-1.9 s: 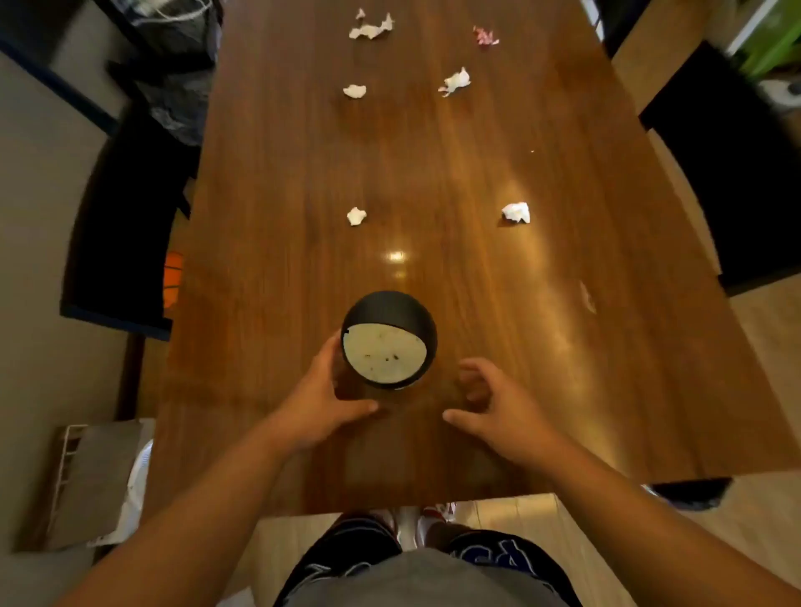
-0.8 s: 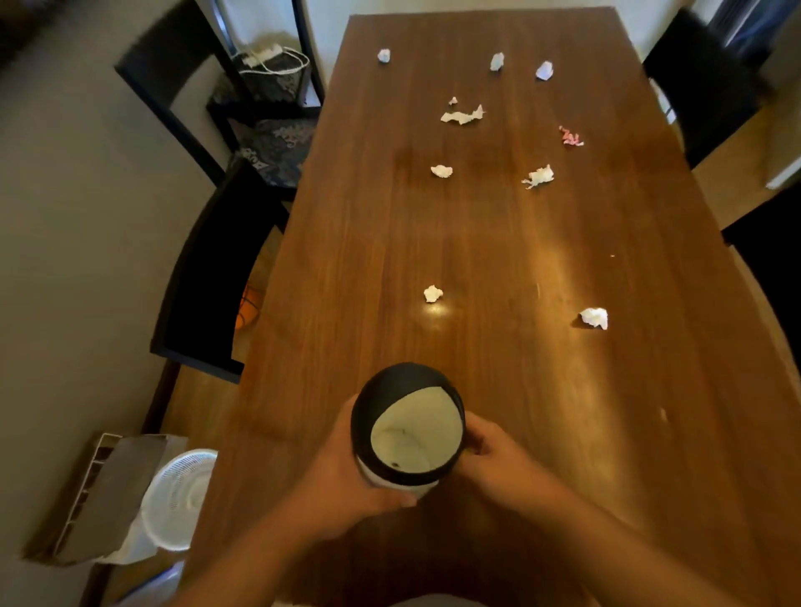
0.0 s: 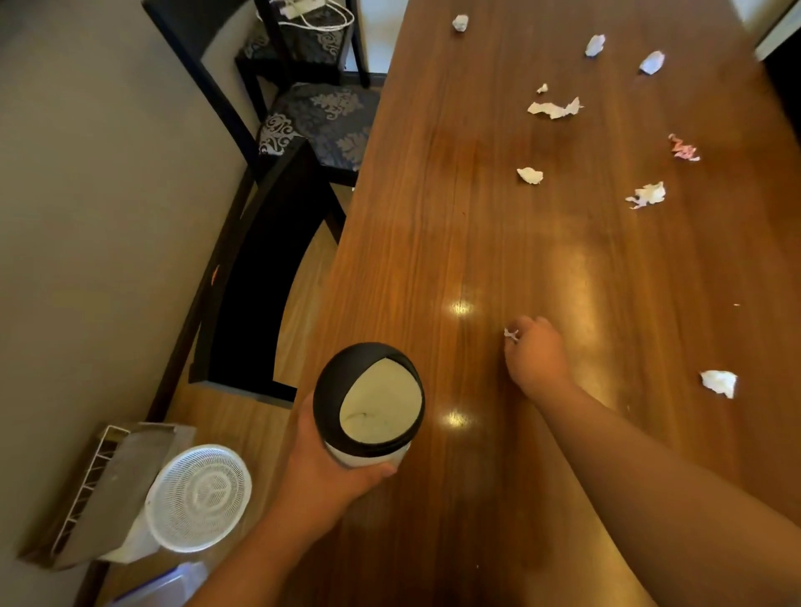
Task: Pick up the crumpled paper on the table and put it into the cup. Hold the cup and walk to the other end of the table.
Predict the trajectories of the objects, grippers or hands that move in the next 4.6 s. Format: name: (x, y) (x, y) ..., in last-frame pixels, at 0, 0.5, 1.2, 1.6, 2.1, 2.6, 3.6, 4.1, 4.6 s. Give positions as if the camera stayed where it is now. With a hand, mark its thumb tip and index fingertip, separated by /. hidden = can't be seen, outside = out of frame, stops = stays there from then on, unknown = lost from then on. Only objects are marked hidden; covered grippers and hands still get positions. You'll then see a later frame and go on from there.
white cup with black rim: (369, 405) (414, 423) (549, 449) (689, 479) (727, 528) (741, 600) outside outside outside
small crumpled white paper: (512, 334) (729, 363) hidden hidden hidden hidden hidden hidden hidden
crumpled white paper ball: (720, 383) (720, 383) (720, 383) (710, 386) (776, 517) outside hidden hidden hidden
left hand: (397, 476)/(339, 382) (436, 485)/(389, 398) (577, 514)/(525, 415) (759, 551)/(667, 450) outside/(703, 494) outside/(716, 551) outside outside outside
right hand: (515, 335)/(513, 334) (686, 365)/(703, 355) (715, 470)/(718, 451) (718, 403)/(699, 365) (780, 520)/(763, 516) outside outside outside outside

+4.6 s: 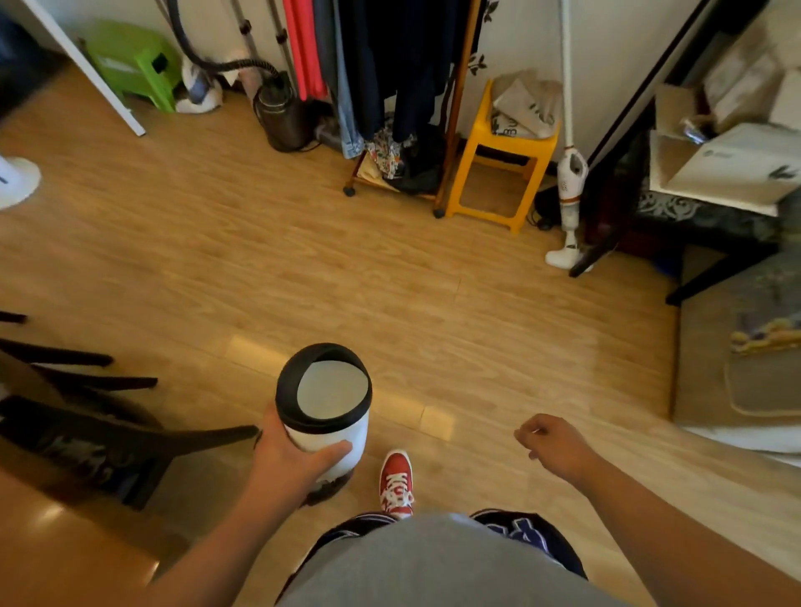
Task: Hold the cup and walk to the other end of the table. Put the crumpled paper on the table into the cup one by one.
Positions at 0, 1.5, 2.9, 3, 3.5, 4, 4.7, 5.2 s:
white cup with black rim: (324, 408) (149, 244) outside outside outside outside outside outside
left hand: (350, 449)/(293, 389) (191, 238)/(123, 251) outside outside outside outside outside outside
right hand: (514, 432)/(521, 442) (301, 183)/(308, 182) (32, 115)/(42, 115) (10, 112)/(22, 112) outside outside outside outside

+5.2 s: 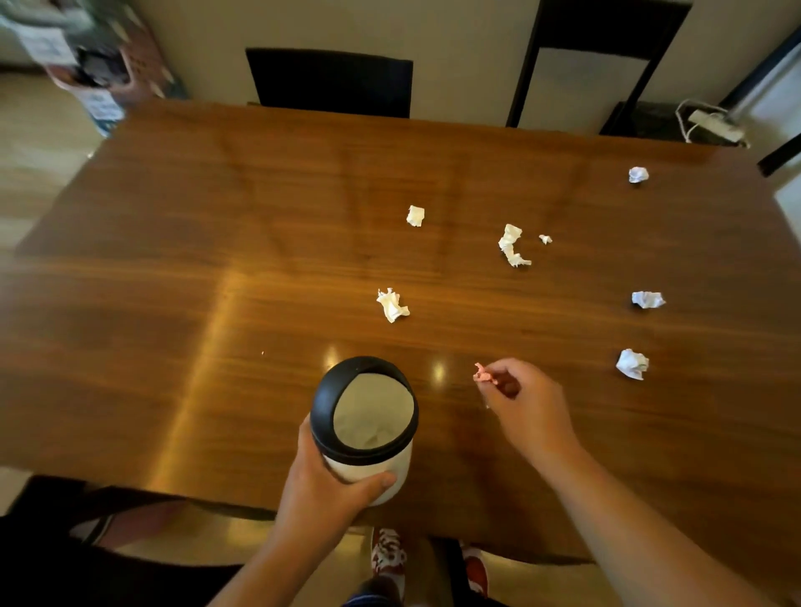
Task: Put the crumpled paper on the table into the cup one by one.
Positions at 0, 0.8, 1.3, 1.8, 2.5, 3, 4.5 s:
white cup with black rim: (364, 426) (404, 459) (305, 309) (308, 289) (333, 281) (327, 223) (516, 457)
small crumpled cream paper: (416, 215) (416, 215) (416, 215) (416, 215) (416, 215) (416, 215) (573, 422)
left hand: (398, 487)/(335, 404) (452, 513)/(366, 429) (332, 341)/(279, 298) (331, 320)/(285, 279) (362, 313)/(313, 270) (349, 251)/(304, 213) (566, 520)/(478, 422)
right hand: (478, 382)/(475, 377) (512, 432)/(510, 398) (393, 317)/(392, 292) (393, 312)/(388, 310) (325, 267)/(339, 235) (409, 225)/(417, 207) (610, 454)/(583, 421)

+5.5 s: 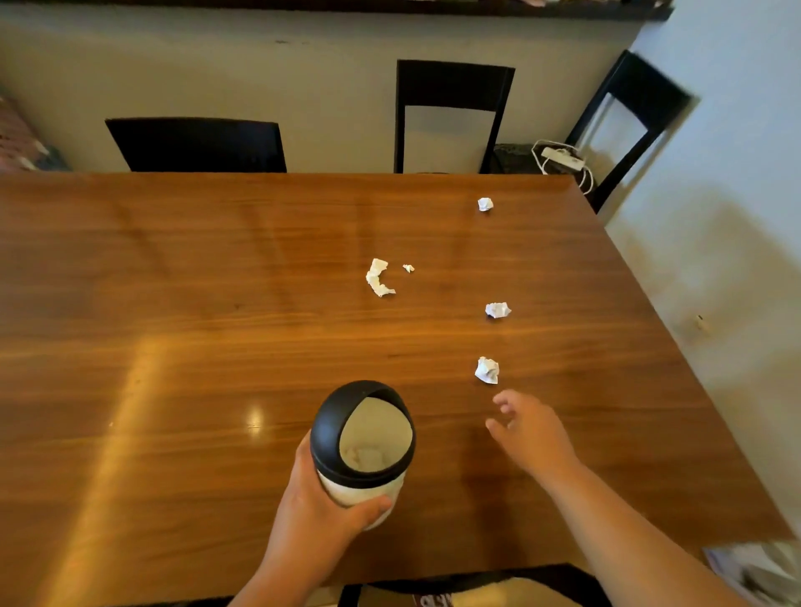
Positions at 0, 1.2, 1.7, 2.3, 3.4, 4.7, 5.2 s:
white cup with black rim: (363, 449) (381, 476) (328, 404) (342, 295) (318, 323) (365, 544) (419, 381)
long crumpled paper strip: (377, 278) (377, 278) (377, 278) (377, 278) (380, 313) hidden hidden
left hand: (395, 509)/(331, 421) (430, 523)/(348, 442) (366, 453)/(292, 383) (374, 324)/(314, 286) (355, 353)/(291, 315) outside/(327, 503) (449, 426)/(390, 365)
right hand: (487, 419)/(491, 397) (377, 505)/(390, 415) (427, 375)/(432, 360) (409, 271)/(411, 256) (374, 312)/(372, 303) (428, 556)/(435, 510) (524, 373)/(528, 362)

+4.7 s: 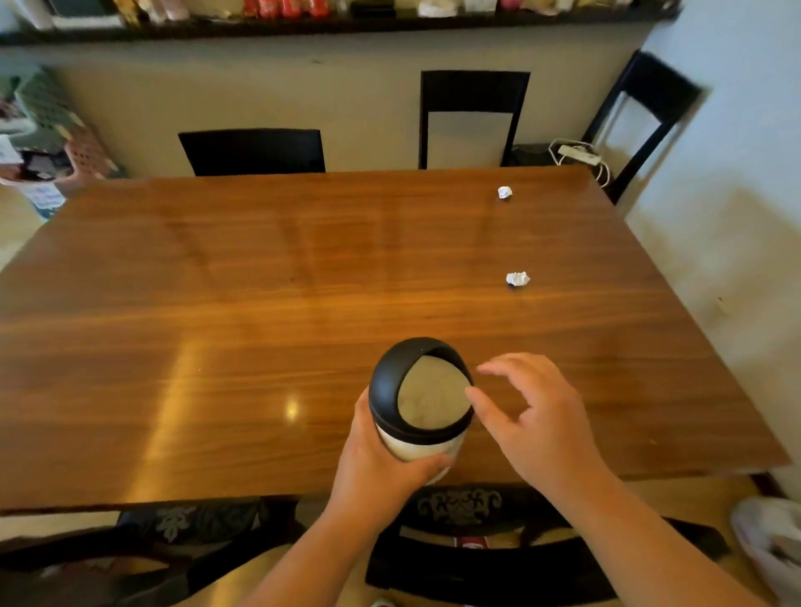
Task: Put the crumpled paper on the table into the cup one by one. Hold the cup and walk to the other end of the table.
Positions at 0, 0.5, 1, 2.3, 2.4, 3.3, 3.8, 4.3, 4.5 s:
white cup with black rim: (421, 404) (453, 317) (471, 295) (424, 528) (463, 548) outside outside outside outside
crumpled white paper ball: (517, 279) (517, 279) (511, 280) (689, 565) (585, 598) hidden hidden hidden hidden
left hand: (455, 460)/(391, 380) (479, 352)/(429, 305) (501, 323)/(448, 286) outside/(385, 487) outside/(425, 499) outside outside outside outside
right hand: (470, 388)/(473, 371) (541, 324)/(545, 317) (509, 288)/(511, 269) (627, 586)/(690, 533) outside/(587, 541) outside outside outside outside

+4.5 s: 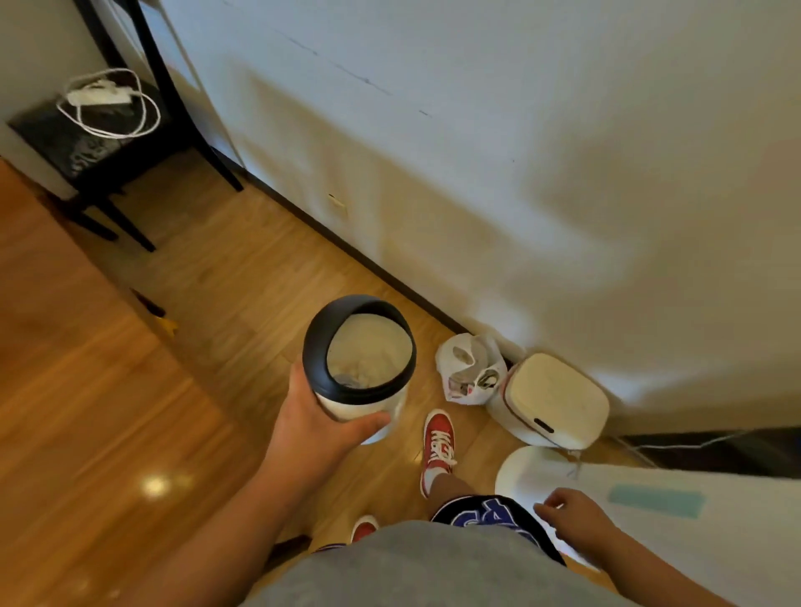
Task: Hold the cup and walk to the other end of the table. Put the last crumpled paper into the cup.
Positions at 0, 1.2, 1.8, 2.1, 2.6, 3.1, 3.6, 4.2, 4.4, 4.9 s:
white cup with black rim: (359, 364) (131, 169) (64, 111) outside outside outside outside outside outside outside
left hand: (385, 420)/(330, 344) (174, 180)/(101, 174) (115, 119)/(32, 112) (45, 148)/outside outside outside outside outside outside outside
right hand: (534, 508)/(547, 520) (364, 204)/(374, 205) (256, 129)/(263, 130) (136, 113)/(141, 114) outside outside outside outside outside outside

